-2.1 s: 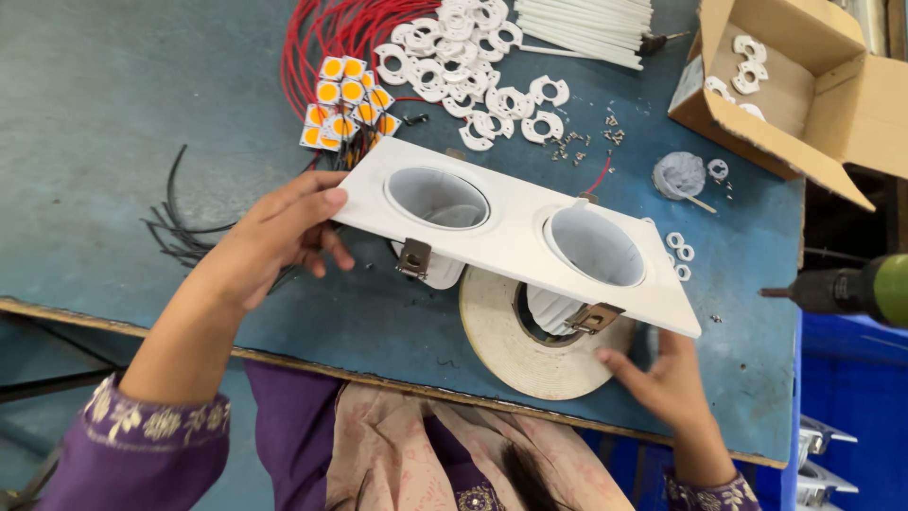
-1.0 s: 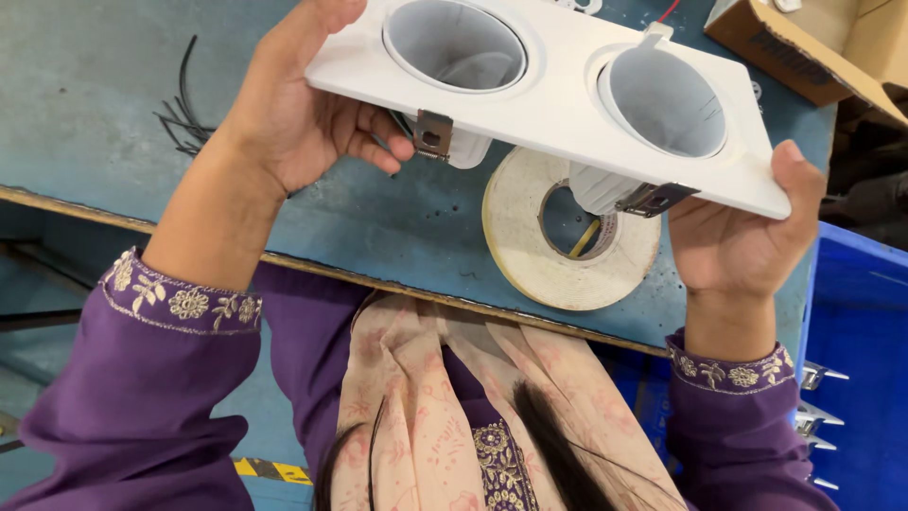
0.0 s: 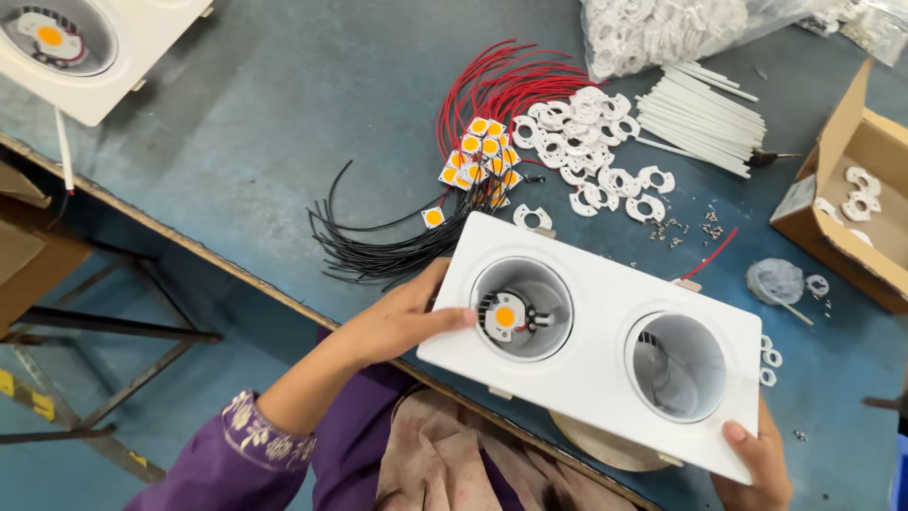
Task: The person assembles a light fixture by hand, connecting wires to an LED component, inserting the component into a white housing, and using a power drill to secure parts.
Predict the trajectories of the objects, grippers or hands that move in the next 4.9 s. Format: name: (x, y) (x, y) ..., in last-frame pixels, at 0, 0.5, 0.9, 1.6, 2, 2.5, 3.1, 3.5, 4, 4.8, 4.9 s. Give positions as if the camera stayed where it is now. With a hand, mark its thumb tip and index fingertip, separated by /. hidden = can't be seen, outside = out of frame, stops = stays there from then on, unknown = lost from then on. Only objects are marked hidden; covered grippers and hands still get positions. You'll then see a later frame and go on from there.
white double downlight housing: (593, 345) (586, 334) (576, 333) (582, 326) (579, 330) (572, 337) (587, 337) (597, 321) (594, 306) stops
LED chip with red and black wires: hidden hidden hidden (470, 96) (537, 18) (581, 151) (586, 116) (585, 179) (534, 484) (569, 485) (569, 480)
white plastic LED holder ring: hidden hidden hidden hidden hidden hidden hidden (579, 210) (537, 491) (569, 482) (571, 478)
left hand: (468, 318)/(475, 262) (450, 226)/(445, 194) (473, 153)/(457, 146) (469, 102)/(462, 97) (560, 63)/(546, 36) (566, 157)/(562, 147) (571, 126)/(556, 130) (566, 188)/(556, 188) (505, 476)/(516, 455) (558, 489)/(548, 470) (558, 485)/(547, 466)
right hand: (730, 422)/(714, 365) (769, 418)/(725, 359) (733, 418)/(720, 357) (746, 408)/(728, 346) (755, 415)/(725, 350) (748, 421)/(719, 358) (767, 424)/(763, 356) (737, 453)/(770, 400) outside/(832, 483) outside/(588, 472) (579, 503)/(584, 464)

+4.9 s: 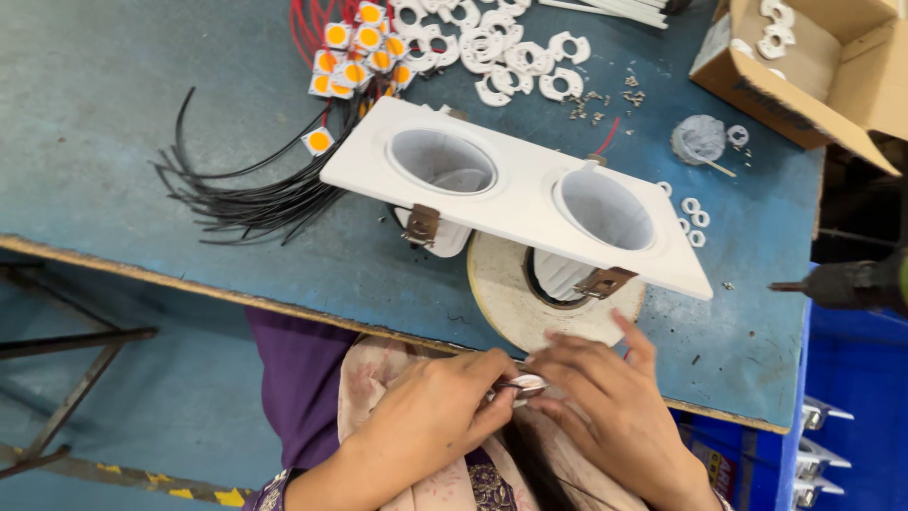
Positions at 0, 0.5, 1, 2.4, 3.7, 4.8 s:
LED chip with red and black wires: (524, 387) (504, 386) (493, 376) (528, 376) (501, 359) (499, 355)
white plastic LED holder ring: (525, 385) (507, 383) (493, 373) (531, 373) (501, 359) (500, 355)
left hand: (512, 396)/(500, 378) (485, 393)/(481, 372) (476, 384)/(471, 363) (503, 378)/(522, 350) (476, 365)/(492, 340) (473, 358)/(492, 328)
right hand: (537, 406)/(538, 369) (513, 413)/(514, 367) (520, 403)/(518, 361) (550, 388)/(548, 362) (743, 159)/(739, 153) (735, 169)/(736, 167)

